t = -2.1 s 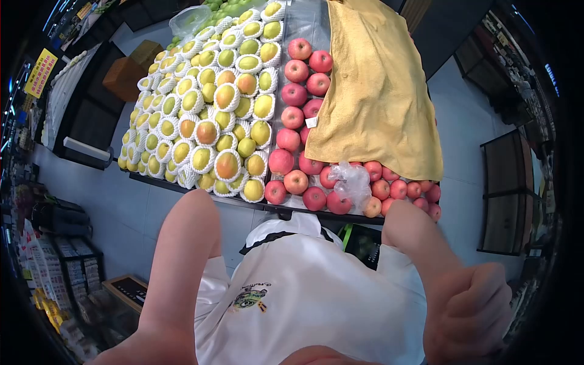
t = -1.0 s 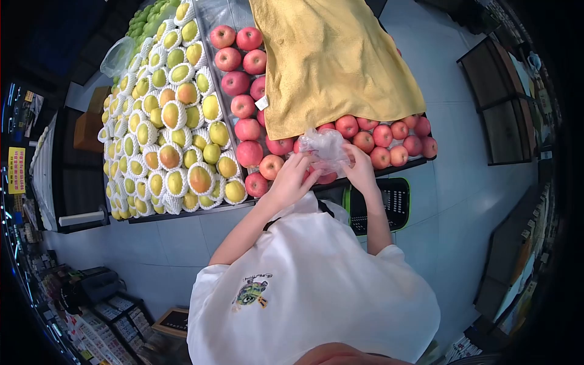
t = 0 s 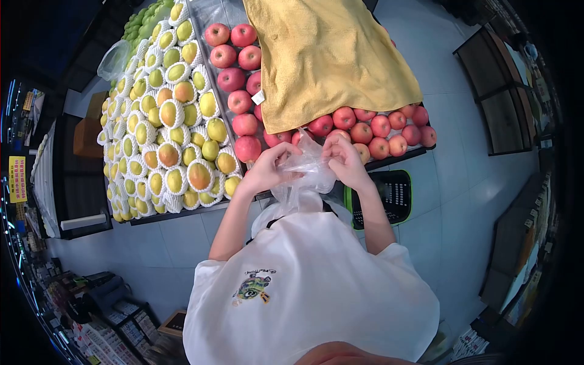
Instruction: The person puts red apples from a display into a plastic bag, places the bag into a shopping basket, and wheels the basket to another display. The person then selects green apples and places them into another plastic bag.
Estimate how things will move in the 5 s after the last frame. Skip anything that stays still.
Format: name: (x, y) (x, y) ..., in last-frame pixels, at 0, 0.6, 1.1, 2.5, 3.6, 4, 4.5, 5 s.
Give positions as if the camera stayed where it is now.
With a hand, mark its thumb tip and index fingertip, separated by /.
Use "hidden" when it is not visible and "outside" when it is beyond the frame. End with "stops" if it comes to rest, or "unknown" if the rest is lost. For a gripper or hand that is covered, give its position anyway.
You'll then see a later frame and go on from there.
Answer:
clear plastic bag: (304, 171) (282, 179) (289, 175) (289, 169) (276, 149) (283, 157) (292, 153) (316, 145)
left hand: (294, 178)/(298, 157) (268, 175)/(274, 169) (273, 182)/(271, 159) (279, 168)/(273, 156) (291, 168)/(291, 159) (299, 176)/(297, 153) (296, 174)/(295, 167) (308, 177)/(320, 158)
right hand: (328, 162)/(324, 148) (296, 184)/(298, 167) (310, 165)/(314, 158) (309, 166)/(312, 142) (301, 164)/(301, 154) (321, 161)/(328, 134) (305, 161)/(303, 154) (316, 143)/(325, 122)

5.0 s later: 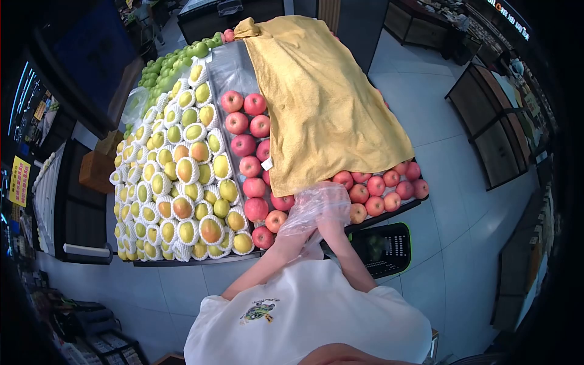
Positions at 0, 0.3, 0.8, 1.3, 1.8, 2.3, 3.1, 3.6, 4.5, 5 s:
clear plastic bag: (318, 208) (315, 207) (324, 215) (323, 214) (332, 214) (328, 217) (331, 224) (334, 217) (329, 206) (325, 197)
left hand: (310, 235)/(321, 219) (307, 214)/(313, 204) (312, 223)/(315, 213) (313, 217)/(317, 202) (331, 226)/(336, 217) (331, 226)/(335, 216) (327, 229)/(332, 217) (338, 237)/(333, 233) (317, 211)/(316, 189) (315, 202)/(323, 180)
right hand: (318, 205)/(326, 186) (320, 217)/(324, 190) (327, 209)/(332, 195) (333, 210)/(334, 202) (334, 210)/(331, 203) (339, 217)/(334, 203) (347, 227)/(336, 221) (347, 212)/(340, 203) (338, 208)/(337, 195) (336, 204)/(334, 180)

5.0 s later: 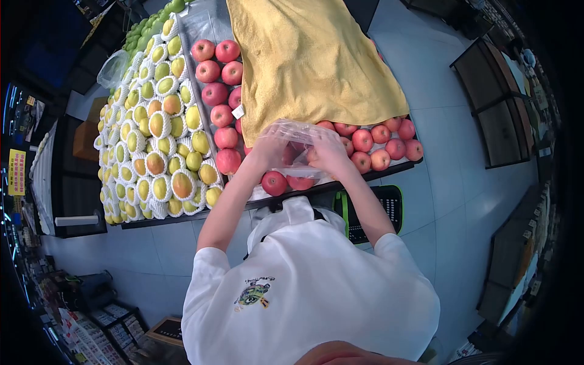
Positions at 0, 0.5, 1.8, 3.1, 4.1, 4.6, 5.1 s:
left hand: (288, 153)/(297, 129) (294, 160)/(298, 135) (302, 168)/(304, 150) (284, 168)/(283, 161) (267, 195)/(267, 189) (228, 152)/(221, 144) (225, 123)/(208, 111)
right hand: (312, 157)/(311, 130) (312, 159)/(314, 125) (330, 153)/(335, 139) (373, 166)/(384, 166) (369, 173)/(367, 178) stops

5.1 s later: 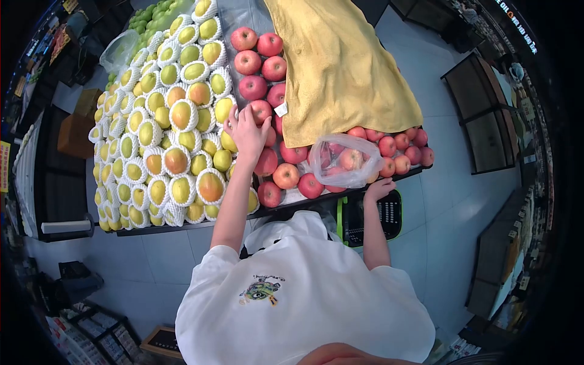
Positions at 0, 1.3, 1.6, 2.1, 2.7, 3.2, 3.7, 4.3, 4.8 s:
red apple: (244, 38) (245, 24) (266, 70) (318, 169) (341, 158) stops
red apple: (247, 62) (247, 62) (247, 62) (247, 62) (247, 62) (247, 62) (247, 62) (261, 54) (327, 157)
left hand: (269, 120)/(251, 105) (255, 35)/(249, 15) (292, 89)/(245, 44) (315, 160)/(331, 140) (352, 166)/(352, 153) (352, 168)/(351, 152) (292, 82)/(284, 75) (271, 68)/(262, 44) (341, 176)/(320, 132)

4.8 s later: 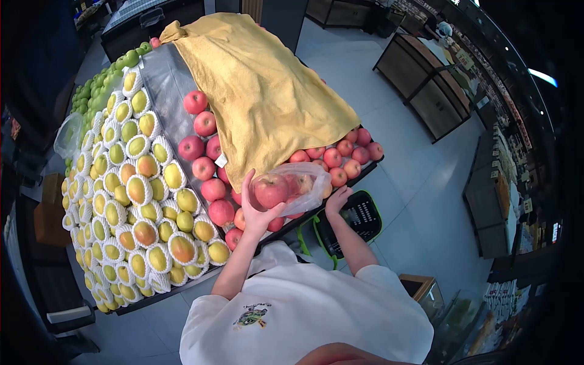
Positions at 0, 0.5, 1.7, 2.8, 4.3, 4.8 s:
red apple: (270, 192) (275, 200) (270, 191) (269, 201) (239, 206) (257, 206)
left hand: (286, 205)/(255, 173) (292, 214)/(269, 181) (292, 212)/(242, 168) (235, 183)/(265, 177) (267, 216)/(220, 188) (281, 219)/(242, 178)
right hand: (345, 186)/(344, 188) (345, 185)/(342, 188) (346, 186)/(344, 189) (273, 222)/(284, 177) (272, 220)/(261, 176) (292, 187)/(255, 187)

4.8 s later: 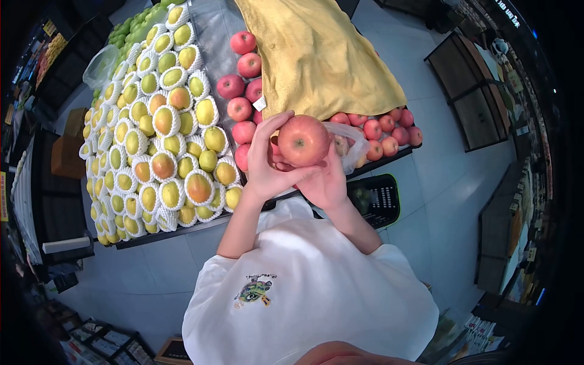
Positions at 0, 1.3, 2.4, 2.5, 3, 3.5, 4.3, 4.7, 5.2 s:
clear plastic bag: (350, 148) (335, 141) (332, 134) (333, 134) (323, 136) (326, 137) (333, 136) stops
red apple: (303, 141) (345, 135) (347, 127) stops
red apple: (243, 43) (243, 43) (243, 43) (243, 43) (243, 43) (243, 43) (245, 40) (249, 45) (281, 128)
left hand: (316, 172)/(286, 116) (330, 110)/(329, 113) (297, 108)/(301, 109) (297, 109)/(300, 110) (295, 115)/(298, 115) (291, 122)/(294, 121) (259, 45)/(235, 31) (228, 46)/(252, 37) (248, 137)/(275, 110)
right hand: (336, 139)/(295, 132) (345, 144)/(345, 123) (365, 132)/(369, 131) (368, 131)/(369, 129) (345, 128)/(348, 119) (350, 139)/(358, 124) (363, 155)/(378, 138) (373, 152)/(385, 140) (351, 149)/(362, 134)

